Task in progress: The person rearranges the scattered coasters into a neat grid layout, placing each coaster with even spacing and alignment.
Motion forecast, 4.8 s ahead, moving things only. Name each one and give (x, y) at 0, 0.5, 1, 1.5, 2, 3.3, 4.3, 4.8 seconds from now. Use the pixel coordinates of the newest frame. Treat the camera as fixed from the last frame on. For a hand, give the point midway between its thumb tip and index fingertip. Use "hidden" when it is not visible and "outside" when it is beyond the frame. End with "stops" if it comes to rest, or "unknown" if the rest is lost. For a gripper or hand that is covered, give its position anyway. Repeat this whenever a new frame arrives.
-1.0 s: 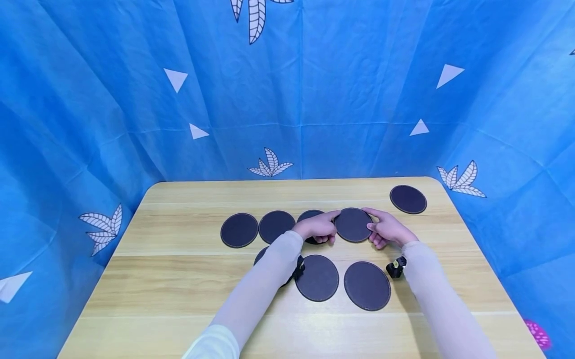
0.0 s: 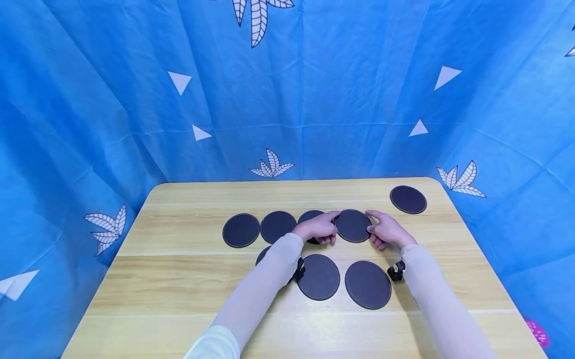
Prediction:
dark round coaster: (318, 277) (318, 277) (318, 276) (321, 279) (323, 279) (325, 275) (316, 274) (306, 284)
left hand: (335, 222) (331, 231) (310, 264) (312, 269) (308, 270) (309, 264) (295, 266) (285, 274)
right hand: (364, 220) (363, 229) (346, 263) (337, 280) (332, 290) (333, 285) (329, 269) (319, 278)

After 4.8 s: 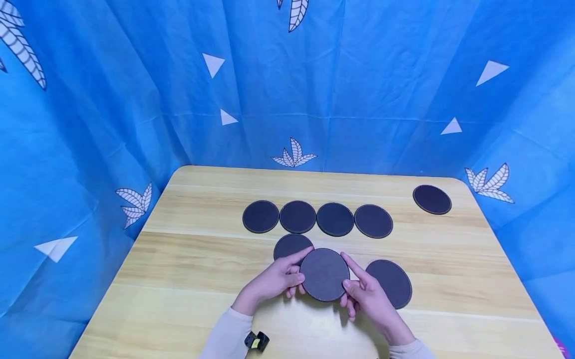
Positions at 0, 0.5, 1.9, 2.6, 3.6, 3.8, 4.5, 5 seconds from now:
dark round coaster: (324, 274) (308, 275) (261, 263) (250, 259) (251, 254) stops
left hand: (305, 262) (289, 265) (240, 257) (231, 254) (232, 248) stops
right hand: (340, 269) (323, 269) (273, 258) (262, 256) stops

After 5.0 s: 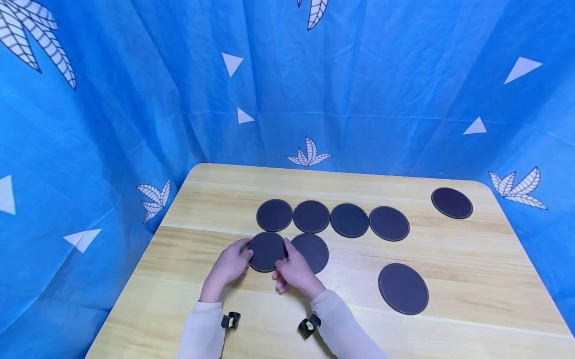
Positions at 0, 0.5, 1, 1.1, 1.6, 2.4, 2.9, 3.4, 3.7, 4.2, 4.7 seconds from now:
dark round coaster: (403, 288) (403, 288) (403, 288) (403, 288) (403, 288) (405, 289) (405, 288) (399, 285) (394, 280) (382, 274) (374, 269)
left hand: (247, 245) (247, 245) (262, 244) (270, 246) (310, 260) (365, 281) (380, 288) (384, 285) (374, 275) (360, 267) (356, 261)
right hand: (277, 251) (277, 251) (292, 245) (296, 248) (325, 258) (400, 275) (424, 287) (415, 288) (409, 284) (399, 278) (390, 273)

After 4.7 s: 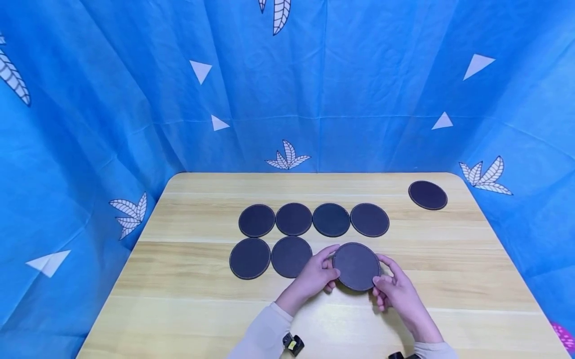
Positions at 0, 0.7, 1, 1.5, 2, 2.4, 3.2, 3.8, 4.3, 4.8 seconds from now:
dark round coaster: (356, 266) (347, 268) (346, 265) (341, 263) (338, 262) stops
left hand: (338, 260) (328, 260) (327, 258) (324, 258) (322, 257) (323, 257) (333, 267) (333, 288) (338, 285) (368, 240)
right hand: (371, 269) (362, 266) (360, 264) (354, 263) (351, 261) (349, 258) (347, 257) (347, 256) (364, 249) (410, 217)

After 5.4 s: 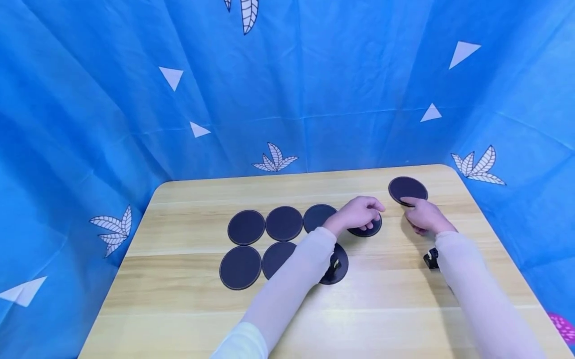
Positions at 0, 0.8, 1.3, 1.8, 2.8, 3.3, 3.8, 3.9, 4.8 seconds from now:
dark round coaster: (408, 191) (376, 191) (375, 189) (373, 188) (366, 175) (362, 175) (357, 180) (356, 182) (358, 202)
left hand: (379, 212) (358, 188) (357, 191) (352, 187) (348, 178) (345, 174) (342, 176) (341, 177) (343, 195)
right hand: (403, 206) (385, 196) (389, 194) (387, 190) (379, 172) (375, 170) (370, 175) (369, 176) (373, 196)

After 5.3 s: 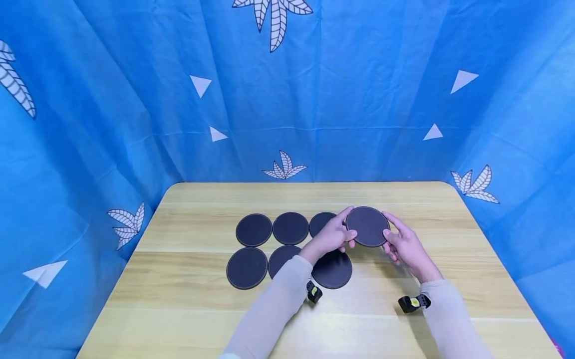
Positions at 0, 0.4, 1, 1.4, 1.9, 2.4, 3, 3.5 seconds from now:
dark round coaster: (367, 226) (371, 236) (378, 262) (382, 272) (378, 269) (374, 267) (373, 266) hidden
left hand: (354, 218) (356, 228) (364, 255) (364, 267) (375, 276) (380, 281) (377, 282) unknown
right hand: (381, 221) (384, 231) (391, 257) (393, 267) (391, 265) stops

